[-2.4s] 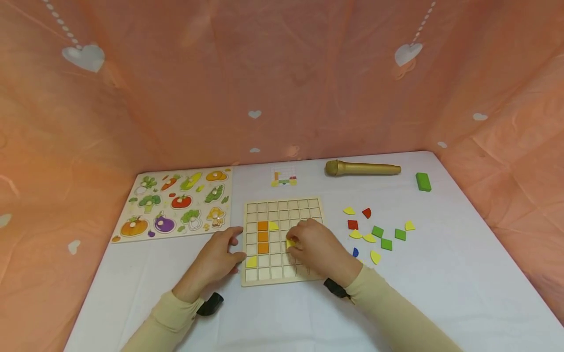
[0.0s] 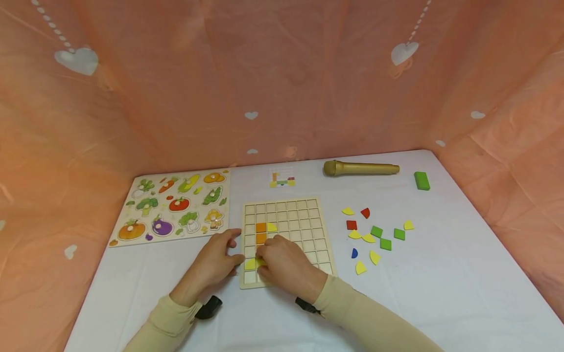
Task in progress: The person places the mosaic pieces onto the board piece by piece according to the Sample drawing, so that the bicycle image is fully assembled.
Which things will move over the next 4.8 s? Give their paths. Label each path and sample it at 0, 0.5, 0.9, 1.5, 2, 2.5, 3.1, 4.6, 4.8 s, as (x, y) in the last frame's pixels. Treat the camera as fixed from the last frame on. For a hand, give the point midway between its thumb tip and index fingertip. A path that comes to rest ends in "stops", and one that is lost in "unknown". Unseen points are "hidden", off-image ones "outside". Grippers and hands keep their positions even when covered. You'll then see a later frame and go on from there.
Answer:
yellow quarter-circle mosaic piece: (354, 235) (354, 235) (354, 235) (354, 235) (356, 237) (356, 237) (349, 235) (249, 274) (249, 274)
right hand: (259, 264) (270, 253) (317, 242) (351, 240) (352, 239) (353, 241) (346, 239) (247, 278) (247, 277)

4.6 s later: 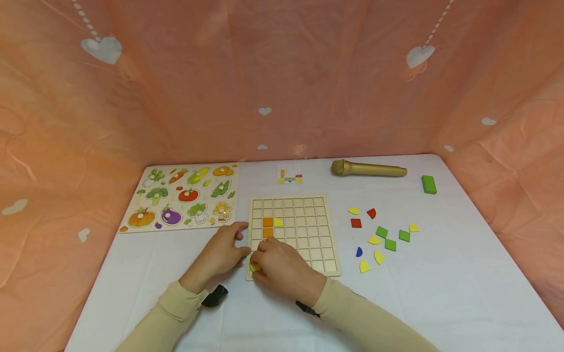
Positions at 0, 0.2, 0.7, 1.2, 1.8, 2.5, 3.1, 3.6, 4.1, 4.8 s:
yellow quarter-circle mosaic piece: (375, 240) (375, 240) (375, 240) (375, 240) (375, 240) (375, 240) (375, 240) (356, 236) (302, 244) (268, 266)
right hand: (253, 271) (253, 270) (254, 269) (258, 267) (318, 250) (368, 243) (368, 242) (350, 239) (297, 248) (265, 268)

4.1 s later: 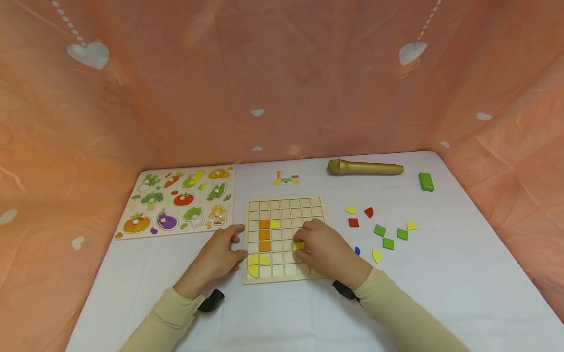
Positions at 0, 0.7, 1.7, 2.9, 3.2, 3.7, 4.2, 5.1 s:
yellow quarter-circle mosaic piece: (299, 245) (265, 268) stops
green square mosaic piece: (388, 243) (388, 243) (388, 243) (388, 243) (388, 243) (388, 243) (389, 243) (336, 239)
right hand: (293, 250) (262, 271) (262, 271) (302, 253) (346, 247) (385, 246) (385, 245) (334, 241)

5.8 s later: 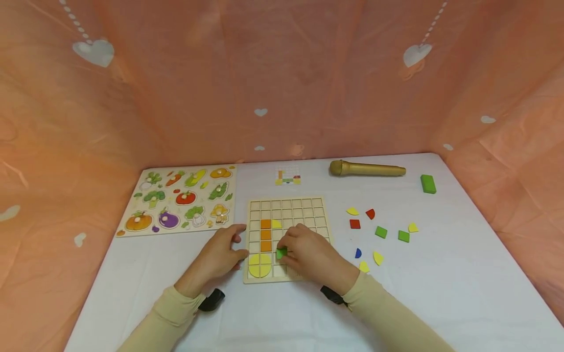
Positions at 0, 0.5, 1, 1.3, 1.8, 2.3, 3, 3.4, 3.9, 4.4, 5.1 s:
green square mosaic piece: (404, 237) (404, 237) (404, 237) (404, 237) (404, 237) (404, 237) (404, 237) (404, 237) (404, 236) (404, 235) (356, 234)
right hand: (277, 256) (274, 259) (274, 260) (274, 260) (274, 259) (273, 260) (328, 243) (384, 237) (399, 237) (399, 237) (353, 241)

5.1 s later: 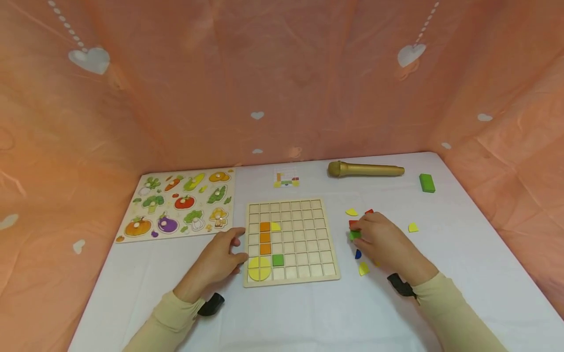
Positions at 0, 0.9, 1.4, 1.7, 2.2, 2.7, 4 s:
green square mosaic piece: (355, 235) (293, 256) stops
right hand: (352, 242) (288, 260) (284, 261) (284, 262) (284, 261) (283, 261) (349, 237)

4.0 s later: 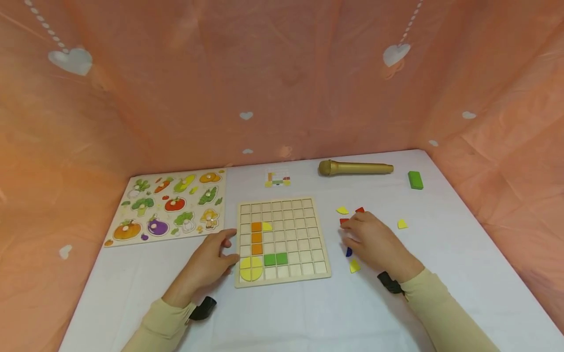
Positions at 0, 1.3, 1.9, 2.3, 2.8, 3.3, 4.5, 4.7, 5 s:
green square mosaic piece: hidden (362, 231) (312, 247) (296, 254) stops
right hand: (340, 236) (358, 233) (311, 249) (293, 257) (290, 259) (291, 259) (301, 243) (323, 226) (355, 220)

